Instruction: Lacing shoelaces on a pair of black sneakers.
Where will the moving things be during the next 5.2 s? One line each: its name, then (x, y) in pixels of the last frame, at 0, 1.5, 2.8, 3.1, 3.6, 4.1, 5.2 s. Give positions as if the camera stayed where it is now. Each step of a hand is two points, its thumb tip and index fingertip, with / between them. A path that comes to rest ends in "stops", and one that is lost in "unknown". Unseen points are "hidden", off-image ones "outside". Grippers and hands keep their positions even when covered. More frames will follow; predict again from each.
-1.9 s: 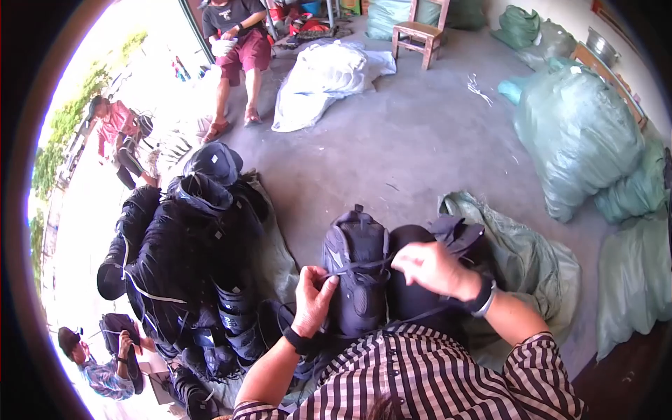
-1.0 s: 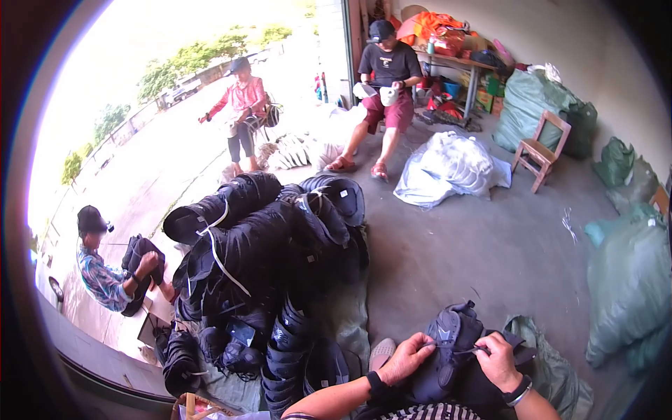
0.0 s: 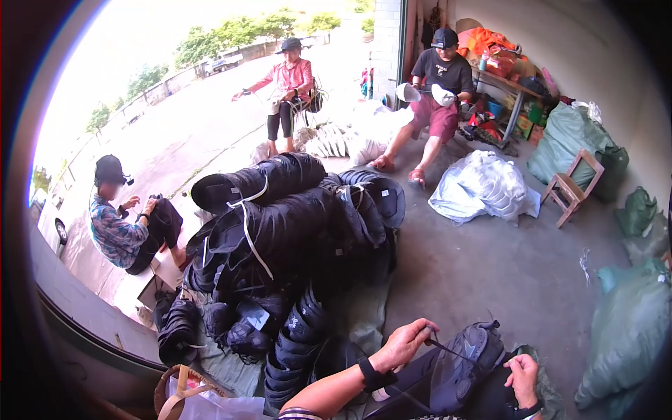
black shoelace: (459, 356) (463, 367) (464, 368) (463, 369) (464, 363) hidden (489, 352)
left hand: (431, 331)/(436, 327) (441, 353)/(439, 357) (455, 352)/(448, 353) (455, 352)/(444, 357) (456, 352)/(446, 353) (462, 355)/(475, 347) (483, 340)/(484, 340)
right hand: (512, 360)/(511, 363) (482, 376)/(486, 375) (481, 374)/(485, 376) (482, 373)/(484, 377) (481, 372)/(483, 369) (486, 370)/(485, 366) (523, 333)/(517, 336)

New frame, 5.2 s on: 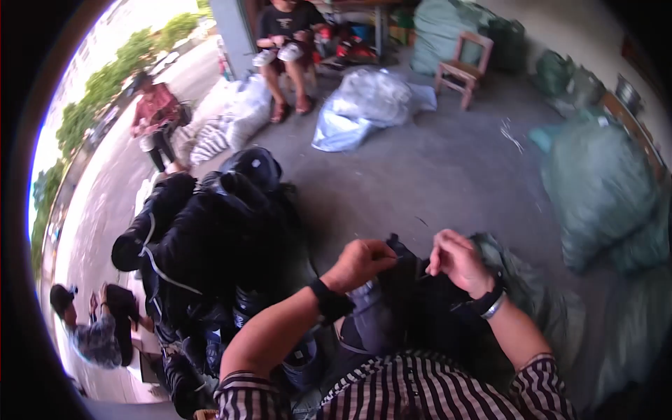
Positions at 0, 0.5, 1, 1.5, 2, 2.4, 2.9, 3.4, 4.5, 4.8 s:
black shoelace: (410, 271) (414, 290) (418, 288) (417, 281) (420, 283) (426, 280) (431, 277) (402, 295) (393, 291) (393, 291)
left hand: (395, 260)/(398, 260) (381, 277)/(385, 275) (388, 277)/(391, 276) (397, 280)/(405, 273) (411, 289)/(407, 283) (404, 287)/(405, 282) (411, 289)/(416, 281) (452, 361)/(480, 338) (388, 273)/(389, 267) (395, 281)/(392, 278)
right hand: (438, 236)/(434, 242) (435, 271)/(425, 272) (440, 268)/(430, 267) (437, 268)/(432, 267) (431, 273)/(427, 269) (443, 266)/(439, 265) (446, 263)/(443, 260) (415, 275)/(418, 274) (413, 273)/(416, 273) (410, 281)/(415, 279)

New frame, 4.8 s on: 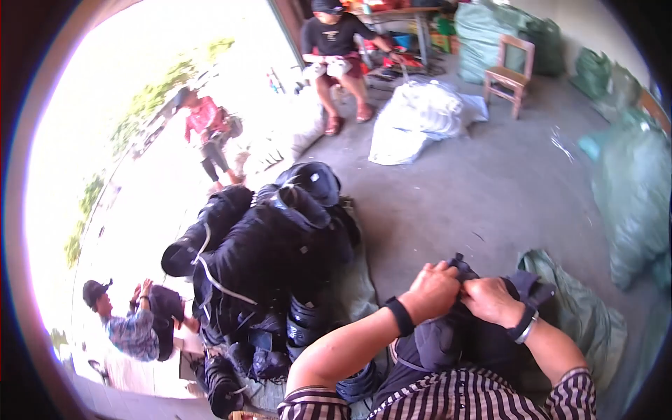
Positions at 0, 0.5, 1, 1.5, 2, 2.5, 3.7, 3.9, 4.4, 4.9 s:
black sneaker upper: (443, 320) (441, 322) (444, 316) (445, 315) (456, 310) (448, 312) (446, 310) (447, 312) (443, 311) (440, 314)
black shoelace: (447, 308) (448, 307) (448, 307) (449, 309) (470, 299) (465, 304) (453, 300) (459, 299) (454, 299) (436, 304)
left hand: (449, 297)/(446, 294) (449, 296)/(452, 288) (443, 291)/(446, 282) (436, 299)/(440, 288) (434, 304)/(426, 314) (409, 276)/(418, 291) (418, 312)/(426, 308) (433, 299)/(439, 295) (426, 311)/(419, 285) (415, 313)/(409, 313)
right hand: (464, 297)/(469, 295) (465, 292)/(467, 292) (458, 292)/(460, 291) (461, 308)/(471, 309) (520, 277)/(507, 290) (534, 262)/(534, 284) (478, 335)/(473, 323) (486, 299)/(484, 290) (497, 291)/(499, 292) (447, 318)/(460, 313)

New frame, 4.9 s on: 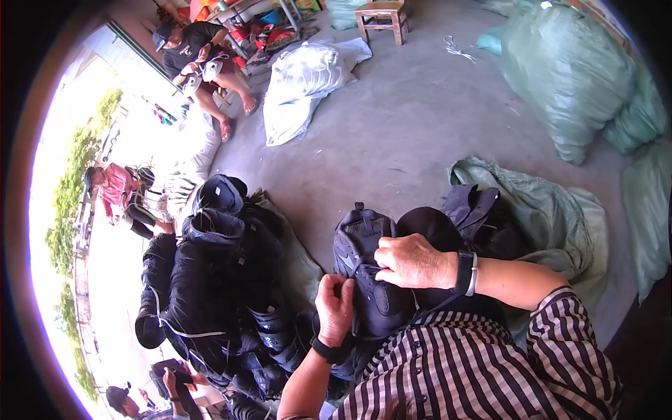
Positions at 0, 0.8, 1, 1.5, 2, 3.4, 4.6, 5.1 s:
black shoelace: (363, 265) (364, 256) (365, 260) (378, 254) (373, 253) (374, 257) (375, 260) (371, 263)
left hand: (349, 281)/(343, 283) (226, 252)/(232, 242) (260, 259)/(266, 255) (359, 271)/(359, 265) (347, 264)/(349, 260) (345, 273)/(353, 266) (260, 291)/(241, 279) (340, 272)/(345, 280)
right hand: (378, 276)/(391, 264) (404, 253)/(402, 252) (402, 240)/(399, 237) (401, 246)/(402, 236) (393, 239)/(397, 238) (399, 250)/(399, 244) (516, 211)/(514, 200) (402, 247)/(404, 246)

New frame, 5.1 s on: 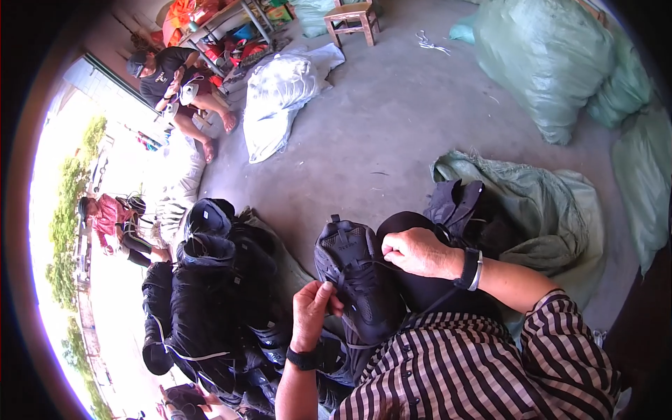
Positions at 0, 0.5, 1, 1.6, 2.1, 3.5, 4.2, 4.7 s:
black sneaker upper: (358, 281) (358, 283) (358, 275) (355, 254) (364, 282) (355, 283) (355, 284) (360, 285)
left hand: (329, 285)/(335, 292) (334, 284)/(341, 289) (334, 266)/(337, 273) (338, 269)/(344, 250) (342, 270)/(347, 266) (336, 275)/(342, 254) (334, 276)/(336, 263) (341, 279)/(335, 273)
right hand: (387, 254)/(390, 252) (379, 257)/(382, 254) (386, 250)/(386, 246) (384, 250)/(383, 248) (382, 253)/(387, 249) (432, 129)/(432, 132) (387, 268)/(384, 254) (348, 270)/(345, 267)

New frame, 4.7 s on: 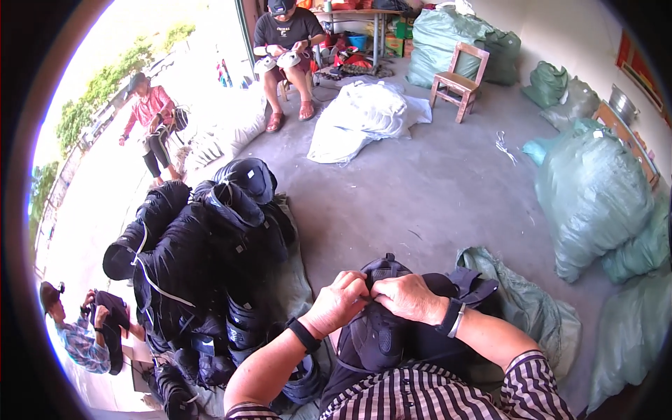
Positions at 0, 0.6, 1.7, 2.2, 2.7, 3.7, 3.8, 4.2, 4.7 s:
black sneaker upper: (378, 315) (384, 312) (416, 308) (382, 309) stops
black shoelace: (373, 302) (406, 287) (478, 295) (388, 294) (388, 296) (379, 301) (380, 299) (384, 300) (387, 299)
left hand: (362, 302)/(363, 294) (377, 311)/(371, 304) (406, 273)/(405, 286) (260, 264)/(261, 253) (357, 299)/(354, 293) (264, 270)/(267, 264) (299, 282)/(304, 276) (346, 296)/(352, 295) (362, 308)/(358, 306)
right hand: (375, 297)/(373, 294) (442, 242)/(437, 252) (613, 248)/(601, 265) (525, 259)/(522, 261) (423, 273)/(416, 273) (410, 295)/(415, 296) (413, 295)/(416, 294) (417, 293)/(422, 296) (424, 290)/(421, 297)

